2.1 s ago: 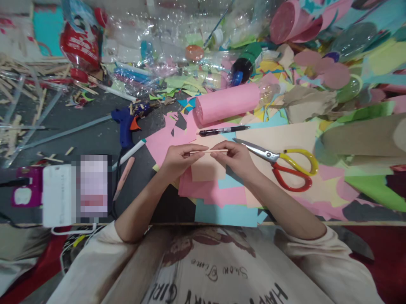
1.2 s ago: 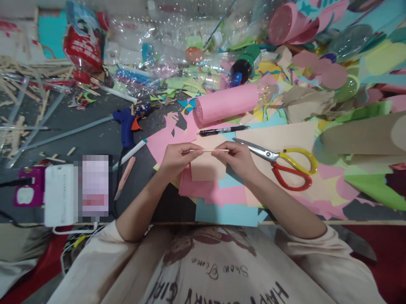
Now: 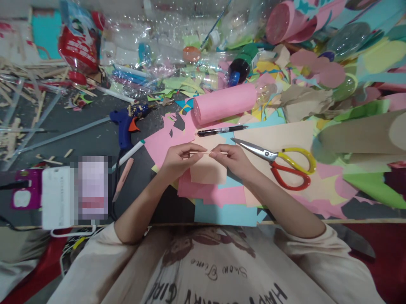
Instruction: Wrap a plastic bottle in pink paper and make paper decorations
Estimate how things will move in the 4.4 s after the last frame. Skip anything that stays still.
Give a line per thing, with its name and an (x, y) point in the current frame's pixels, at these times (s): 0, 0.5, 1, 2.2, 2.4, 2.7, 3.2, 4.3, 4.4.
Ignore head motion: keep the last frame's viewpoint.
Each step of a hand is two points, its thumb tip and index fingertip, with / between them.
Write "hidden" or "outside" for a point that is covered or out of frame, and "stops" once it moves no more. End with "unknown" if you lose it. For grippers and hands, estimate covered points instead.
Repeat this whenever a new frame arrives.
right hand: (207, 154)/(209, 161) (205, 159)/(209, 164) (208, 156)/(214, 167) (207, 155)/(211, 163) (207, 155)/(211, 162) (207, 154)/(210, 161) (207, 154)/(209, 161) (213, 149)/(215, 160) (213, 149)/(215, 160)

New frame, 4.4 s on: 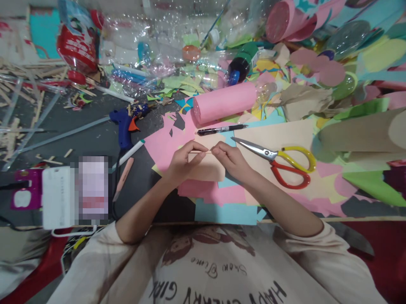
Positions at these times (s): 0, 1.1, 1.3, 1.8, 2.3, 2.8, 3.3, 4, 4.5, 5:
beige paper rolled into a thin tube: (207, 166) (208, 165) (208, 164) (207, 161) (206, 158) (211, 155) (215, 159) (212, 156) (214, 154) (214, 153)
left hand: (206, 153)/(206, 153) (204, 151)/(209, 155) (205, 151)/(209, 154) (205, 153)/(206, 147) (204, 153)/(203, 144) (209, 156)/(208, 143) (216, 188)/(218, 142) (212, 180)/(201, 130) (206, 169)/(212, 136) (215, 173)/(213, 135)
right hand: (213, 149)/(215, 159) (210, 152)/(214, 161) (209, 153)/(214, 159) (209, 153)/(212, 161) (208, 152)/(214, 158) (213, 149)/(217, 152) (211, 152)/(216, 156) (209, 153)/(215, 164) (207, 153)/(217, 162) (203, 157)/(207, 159)

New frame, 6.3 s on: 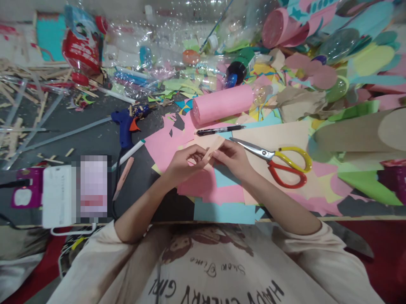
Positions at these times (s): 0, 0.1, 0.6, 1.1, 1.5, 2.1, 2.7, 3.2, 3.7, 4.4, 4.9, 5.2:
beige paper rolled into a thin tube: (212, 149) (211, 149) (212, 148) (213, 147) (215, 144) (216, 142) (218, 139) (219, 140) (219, 141) (214, 145) (212, 146) (211, 148)
blue hot glue gun: (125, 121) (125, 121) (125, 121) (125, 119) (128, 120) (128, 116) (163, 145) (167, 146) (168, 144) (169, 139) (172, 132) (172, 127)
left hand: (211, 160)/(207, 161) (208, 158)/(205, 160) (184, 138)/(182, 135) (142, 132)/(124, 125) (136, 132)/(121, 128) (141, 140)/(129, 133) (166, 160)/(156, 148) (167, 160)/(157, 149) (166, 158)/(157, 149) (165, 154)/(158, 142) (168, 148)/(162, 143) (168, 144)/(165, 142)
right hand: (208, 152)/(213, 157) (208, 152)/(214, 155) (213, 147)/(217, 150) (216, 143)/(220, 147) (215, 140)/(221, 144) (218, 138)/(222, 143) (220, 136)/(225, 141) (220, 136)/(224, 141) (219, 137)/(224, 142) (214, 142)/(219, 147) (212, 145)/(218, 150) (210, 148)/(217, 151)

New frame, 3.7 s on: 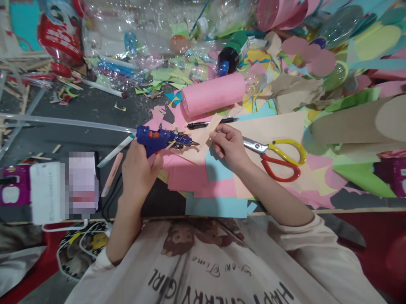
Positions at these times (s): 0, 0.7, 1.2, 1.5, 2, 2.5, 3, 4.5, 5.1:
beige paper rolled into a thin tube: (209, 135) (204, 139) stops
blue hot glue gun: (157, 139) (158, 133) (160, 126) (158, 121) (131, 113) (114, 114) (111, 119) stops
left hand: (157, 154)/(147, 145) (155, 150)/(148, 137) (158, 143)/(151, 139) (157, 140)/(153, 137) (146, 130)/(128, 126) (126, 129)/(105, 126) (184, 125)/(195, 128) (182, 131)/(190, 121) (204, 149)/(200, 142)
right hand: (208, 131)/(215, 137) (203, 136)/(210, 142) (201, 139)/(209, 144) (199, 142)/(207, 145) (198, 143)/(207, 147) (199, 141)/(208, 145) (202, 136)/(208, 140) (200, 137)/(209, 136) (204, 140)/(211, 137)

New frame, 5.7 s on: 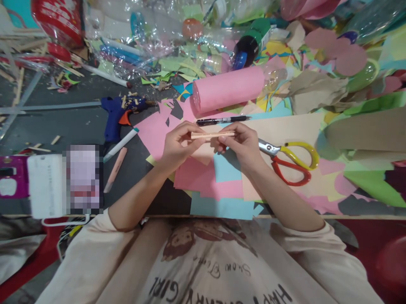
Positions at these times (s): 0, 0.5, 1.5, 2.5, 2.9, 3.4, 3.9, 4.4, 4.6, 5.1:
left hand: (206, 139)/(204, 137) (206, 137)/(200, 138) (210, 142)/(204, 115) (209, 140)/(211, 136) (208, 138)/(210, 137) (208, 138)/(209, 137) (206, 133)/(206, 132) (207, 138)/(207, 128) (208, 140)/(209, 129) (206, 139)/(209, 135)
right hand: (218, 137)/(222, 137) (217, 137)/(222, 138) (215, 138)/(219, 143) (215, 142)/(210, 140) (214, 143)/(209, 141) (216, 141)/(211, 143) (219, 137)/(216, 136) (221, 135)/(218, 135) (219, 136)/(216, 137) (221, 134)/(220, 142)

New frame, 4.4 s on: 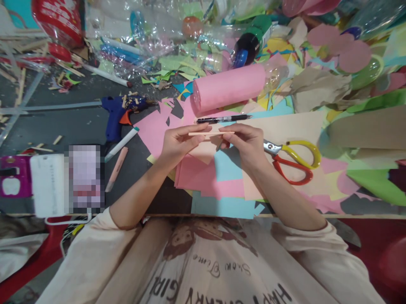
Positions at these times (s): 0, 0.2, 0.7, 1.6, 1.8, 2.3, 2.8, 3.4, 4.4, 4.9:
beige paper rolled into a thin tube: (211, 133) (210, 135) (211, 136) (184, 107) (183, 109) (196, 133) hidden hidden hidden hidden
beige paper rectangle: (204, 149) (204, 149) (204, 149) (197, 144) (204, 139) (250, 109) (199, 137) (209, 155) stops
left hand: (207, 137)/(208, 127) (208, 139)/(210, 128) (206, 138)/(209, 134) (177, 110)/(177, 105) (178, 115)/(179, 112) (177, 118)/(184, 122) (195, 127)/(191, 113) (206, 137)/(209, 133) (207, 140)/(208, 138) (207, 141)/(208, 142)
right hand: (221, 134)/(218, 134) (219, 135)/(216, 136) (222, 133)/(221, 141) (201, 162)/(195, 143) (212, 148)/(201, 146) (261, 130)/(256, 112) (218, 162)/(211, 132) (215, 137)/(209, 134) (212, 144)/(209, 139) (213, 143)/(211, 144)

